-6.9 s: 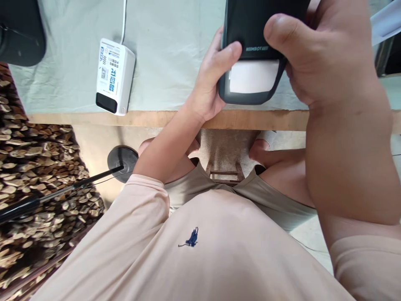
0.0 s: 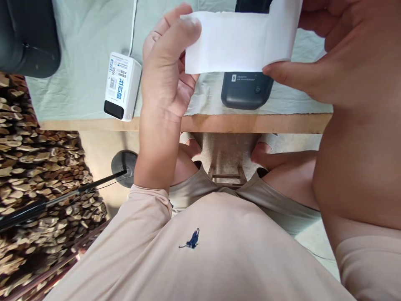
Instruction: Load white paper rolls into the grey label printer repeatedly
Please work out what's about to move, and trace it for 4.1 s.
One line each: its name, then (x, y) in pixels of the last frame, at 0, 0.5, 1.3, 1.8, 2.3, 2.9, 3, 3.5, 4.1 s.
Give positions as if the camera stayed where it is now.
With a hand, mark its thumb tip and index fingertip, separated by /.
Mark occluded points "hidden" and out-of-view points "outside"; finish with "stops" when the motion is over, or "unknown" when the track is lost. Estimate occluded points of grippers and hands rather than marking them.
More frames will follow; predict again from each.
thick white paper roll: (281, 30) (301, 27) (284, 33) (280, 42) (264, 46) (262, 51) (259, 53) (243, 66) (241, 81)
left hand: (195, 20)/(190, 9) (203, 22)/(202, 12) (207, 33)/(205, 17) (211, 31)/(209, 17) (203, 26)/(200, 13) (213, 31)/(212, 21) (211, 43)/(219, 29) (254, 47)/(234, 33) (242, 51)/(232, 40)
right hand: (271, 73)/(276, 2) (279, 54)/outside (270, 73)/(274, 1) unknown

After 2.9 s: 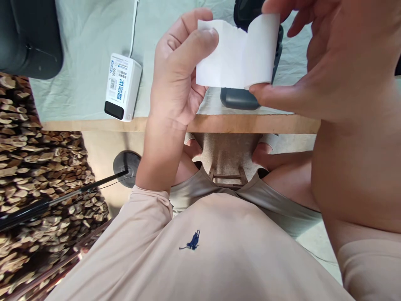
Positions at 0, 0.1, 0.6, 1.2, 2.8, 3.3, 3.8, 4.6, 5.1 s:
thick white paper roll: (261, 50) (258, 52) (242, 66) (240, 81) (319, 17) hidden hidden hidden hidden
thin white paper roll: hidden hidden (373, 36) hidden hidden (261, 53) (241, 25) (212, 15) (215, 13)
left hand: (211, 30)/(209, 20) (209, 42)/(217, 28) (252, 46)/(231, 31) (240, 50)/(230, 39) (199, 1)/(213, 32) (240, 15)/(249, 27) (248, 17)/(248, 6) (196, 2)/outside outside
right hand: (265, 84)/(266, 15) (256, 86)/(255, 16) (233, 89)/(237, 32) (255, 73)/(244, 61) unknown

